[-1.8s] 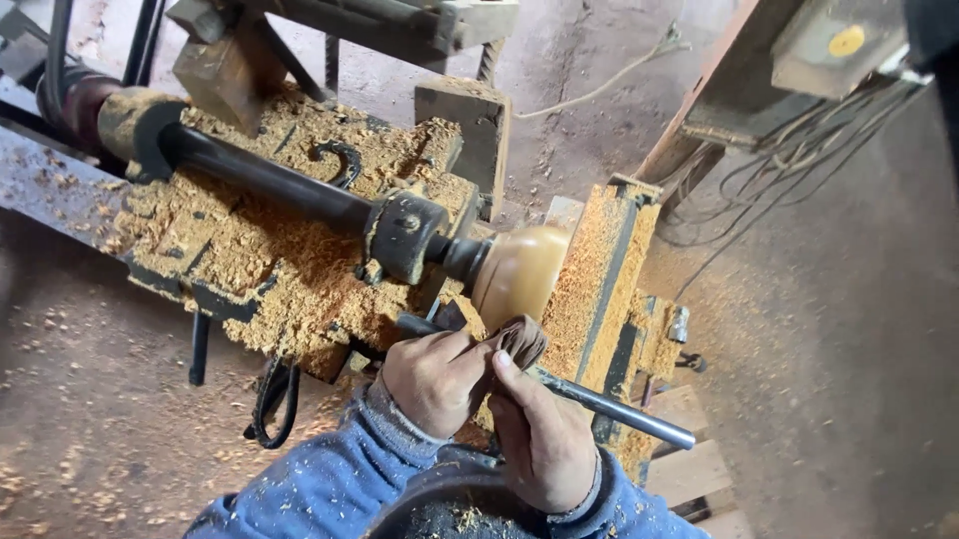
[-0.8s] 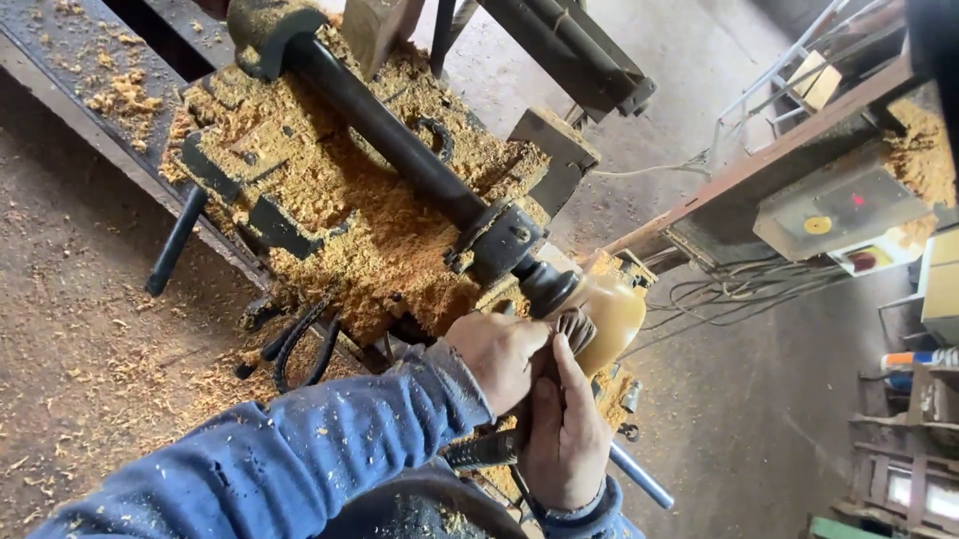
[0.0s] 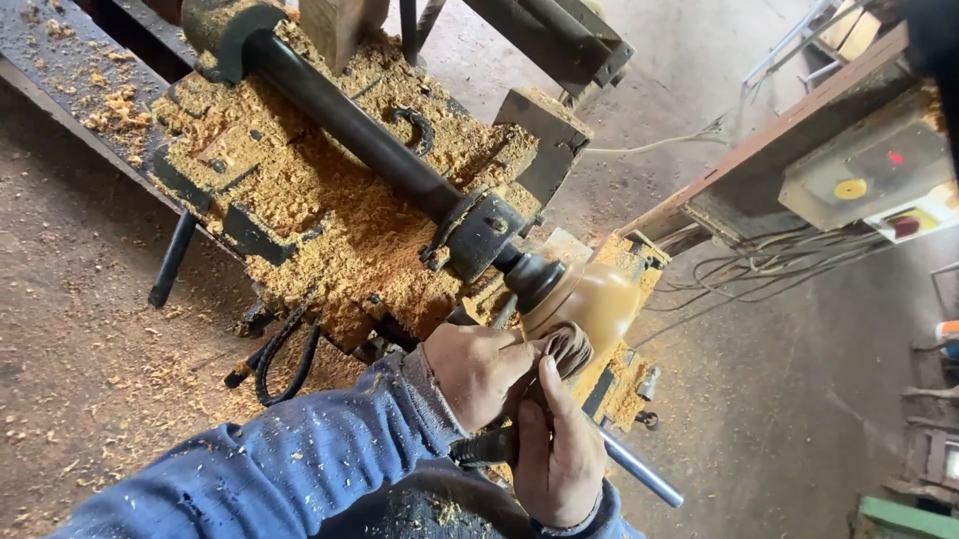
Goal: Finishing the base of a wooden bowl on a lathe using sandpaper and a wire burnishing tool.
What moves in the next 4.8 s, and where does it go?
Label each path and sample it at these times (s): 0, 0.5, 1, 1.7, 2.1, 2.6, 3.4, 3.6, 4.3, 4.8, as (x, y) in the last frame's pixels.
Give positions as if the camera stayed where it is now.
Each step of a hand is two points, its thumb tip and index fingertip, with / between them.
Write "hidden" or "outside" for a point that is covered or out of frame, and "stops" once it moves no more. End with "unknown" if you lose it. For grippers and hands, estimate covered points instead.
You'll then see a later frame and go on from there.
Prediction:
folded brown sandpaper: (559, 352) (566, 358) (569, 366) (576, 370) (572, 362) (570, 380) (577, 392) (569, 386) (577, 307) (562, 293)
left hand: (537, 364)/(532, 361) (547, 365)/(542, 359) (548, 371)/(542, 368) (549, 368)/(551, 367) (546, 367)/(553, 359) (549, 382)/(542, 386) (557, 397)/(564, 380) (545, 385)/(538, 386) (535, 378)/(545, 338) (517, 352)/(539, 311)
right hand: (532, 408)/(547, 365) (535, 413)/(552, 372) (540, 417)/(559, 377) (545, 420)/(567, 377) (542, 412)/(562, 371) (548, 431)/(560, 396) (553, 442)/(564, 406) (551, 445)/(566, 407) (611, 278)/(616, 265) (583, 268)/(579, 249)

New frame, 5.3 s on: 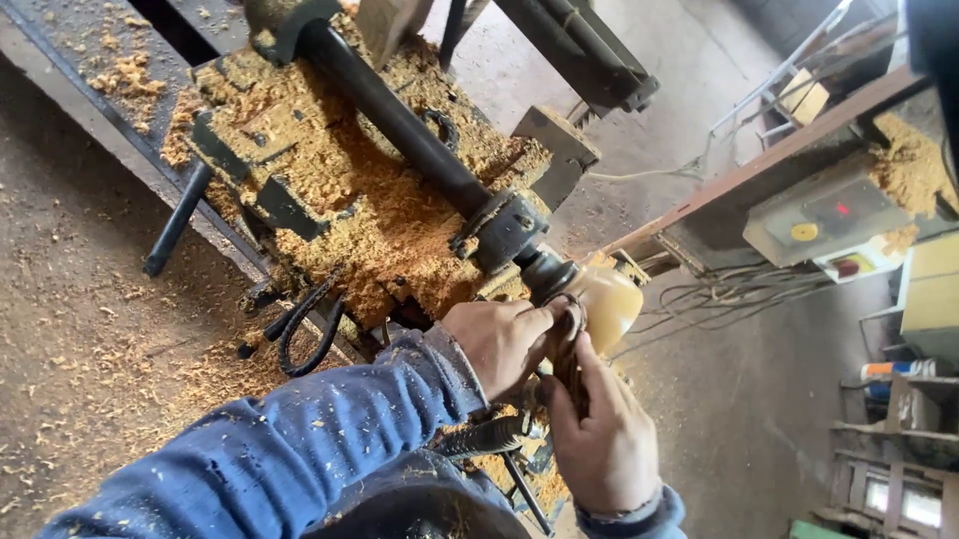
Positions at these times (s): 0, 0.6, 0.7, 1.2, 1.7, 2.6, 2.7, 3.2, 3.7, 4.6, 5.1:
folded brown sandpaper: (565, 332) (561, 316) (561, 314) (561, 308) (560, 310) (563, 315) (563, 316) (565, 318) (564, 318) (568, 327) (568, 326)
left hand: (547, 327)/(546, 316) (546, 321)/(551, 315) (546, 319)/(545, 318) (544, 310)/(549, 317) (539, 309)/(550, 315) (544, 315)/(570, 307) (543, 315)/(570, 306) (544, 323)/(569, 313) (541, 321)/(563, 316) (559, 338)/(564, 326) (556, 334)/(556, 328)
right hand: (555, 383)/(585, 338) (517, 381)/(566, 326) (517, 376)/(566, 322) (517, 371)/(565, 322) (518, 373)/(564, 325) (521, 380)/(567, 332) (520, 379)/(566, 331) (519, 381)/(564, 333) (520, 381)/(563, 331) (528, 391)/(566, 342) (532, 393)/(566, 339)

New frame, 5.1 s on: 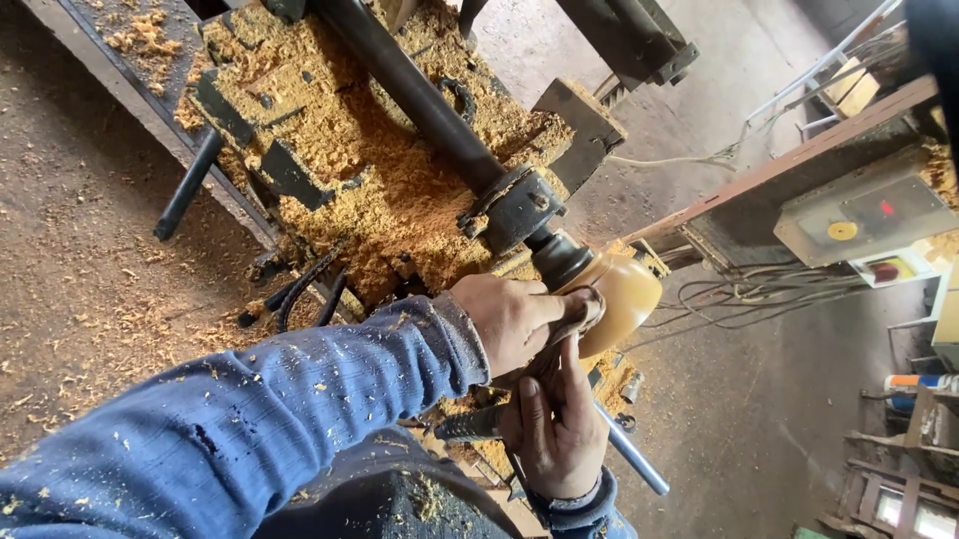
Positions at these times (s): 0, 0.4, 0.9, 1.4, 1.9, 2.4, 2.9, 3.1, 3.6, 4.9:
folded brown sandpaper: (575, 316) (568, 307) (570, 299) (571, 299) (568, 302) (613, 330) (592, 261) (583, 252) (586, 260) (696, 535)
left hand: (562, 323)/(563, 318) (554, 307)/(574, 290) (551, 304)/(558, 300) (554, 301)/(571, 293) (552, 304)/(567, 295) (551, 355)/(586, 325) (536, 335)/(581, 279) (540, 325)/(582, 270) (548, 328)/(585, 269) (617, 528)/(660, 504)
right hand: (533, 384)/(572, 329) (531, 376)/(571, 319) (524, 369)/(569, 311) (523, 366)/(568, 310) (533, 374)/(565, 316) (669, 333)/(695, 323) (614, 247)/(647, 249) (606, 242)/(633, 242) (599, 244)/(622, 244) outside/(750, 516)

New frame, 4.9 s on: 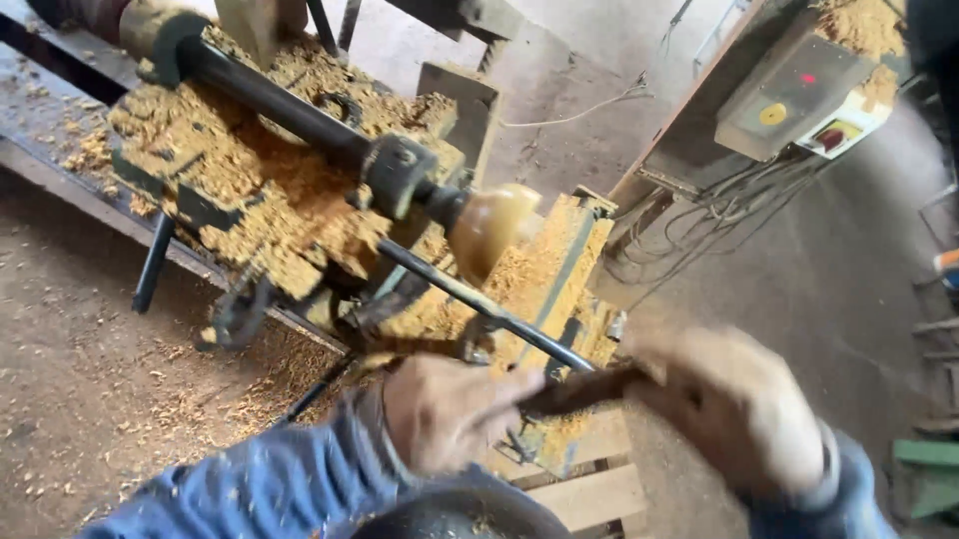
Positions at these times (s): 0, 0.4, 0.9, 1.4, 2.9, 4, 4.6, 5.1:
folded brown sandpaper: (581, 391) outside outside (783, 484) (543, 230) (498, 224) (517, 236) (520, 239)
left hand: (515, 408)/(541, 373) outside outside/(679, 536) (787, 512)/(758, 494) (537, 278)/(534, 258) (480, 270)/(486, 240) (492, 281)/(504, 251) (492, 282)/(507, 254)
right hand: (628, 391)/(624, 359) outside/(669, 537) outside (818, 474)/(788, 459) (566, 204)/(550, 211) (530, 202)/(508, 202) (557, 218)/(534, 214) (554, 225)/(536, 218)

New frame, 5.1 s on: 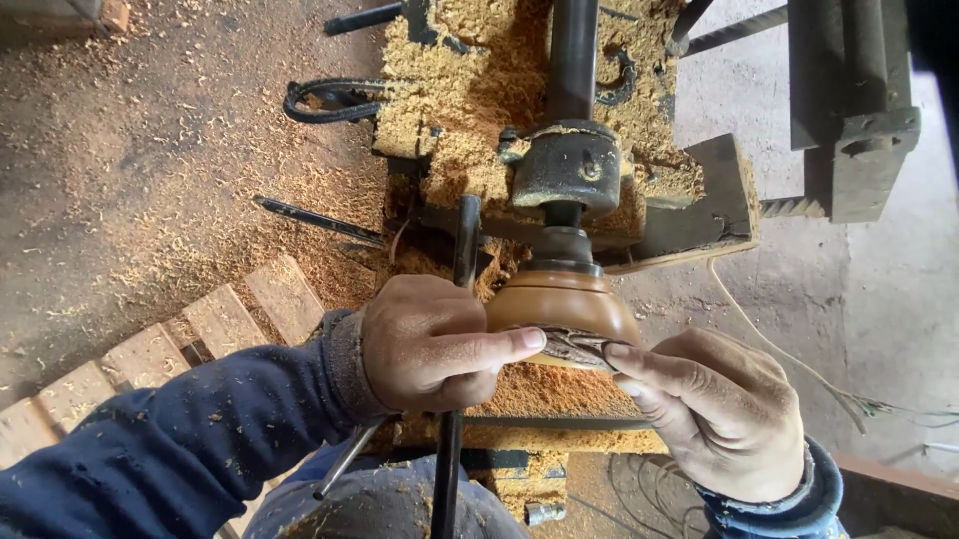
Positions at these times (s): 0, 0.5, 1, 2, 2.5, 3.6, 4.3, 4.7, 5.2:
folded brown sandpaper: (574, 347) (575, 356) (576, 359) (568, 328) (565, 349) (559, 365) (563, 349) (567, 299) (573, 281)
left hand: (491, 337)/(540, 340) (495, 341)/(540, 346) (509, 347)/(543, 347) (487, 326)/(521, 320) (480, 340)/(520, 340) (485, 366)/(518, 356) (488, 355)/(511, 349) (490, 306)/(519, 301) (493, 290)/(520, 286)
right hand: (624, 386)/(618, 356) (621, 394)/(619, 365) (623, 394)/(618, 370) (624, 382)/(615, 349) (619, 392)/(608, 360) (615, 401)/(608, 374) (632, 361)/(610, 343) (617, 305)/(594, 295) (620, 287)/(606, 281)

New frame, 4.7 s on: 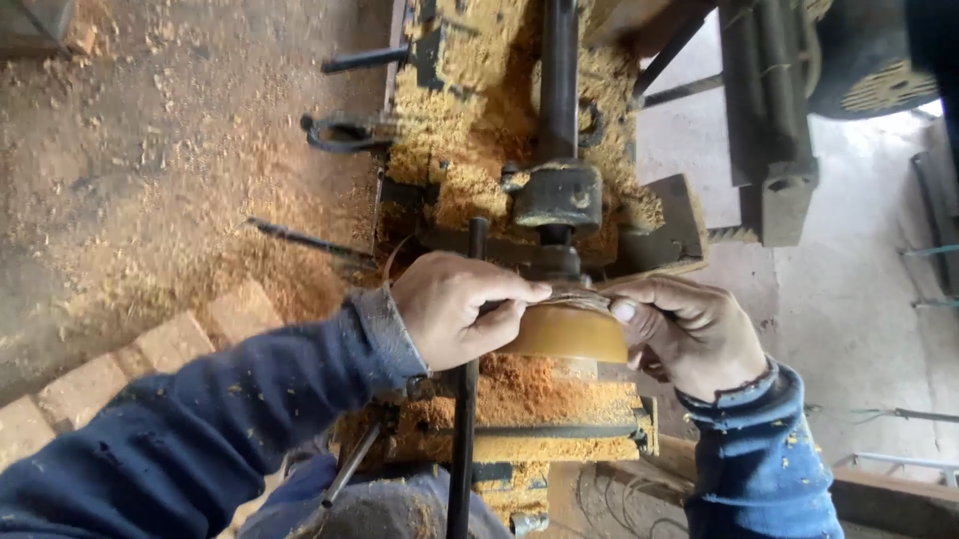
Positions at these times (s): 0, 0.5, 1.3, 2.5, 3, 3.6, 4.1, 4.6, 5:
folded brown sandpaper: (577, 298) (578, 284) (577, 281) (577, 285) (580, 313) (601, 388) stops
left hand: (517, 303)/(538, 300) (517, 291)/(537, 289) (520, 289)/(535, 288) (522, 296)/(543, 286) (516, 324)/(545, 312) (557, 435)/(584, 416) (560, 437)/(587, 413) (565, 439)/(590, 415) (568, 441)/(595, 416)
right hand: (615, 302)/(596, 296) (615, 290)/(602, 286) (610, 283)/(599, 279) (611, 305)/(600, 281) (623, 338)/(615, 316) (622, 387)/(636, 376) (621, 376)/(635, 374) stops

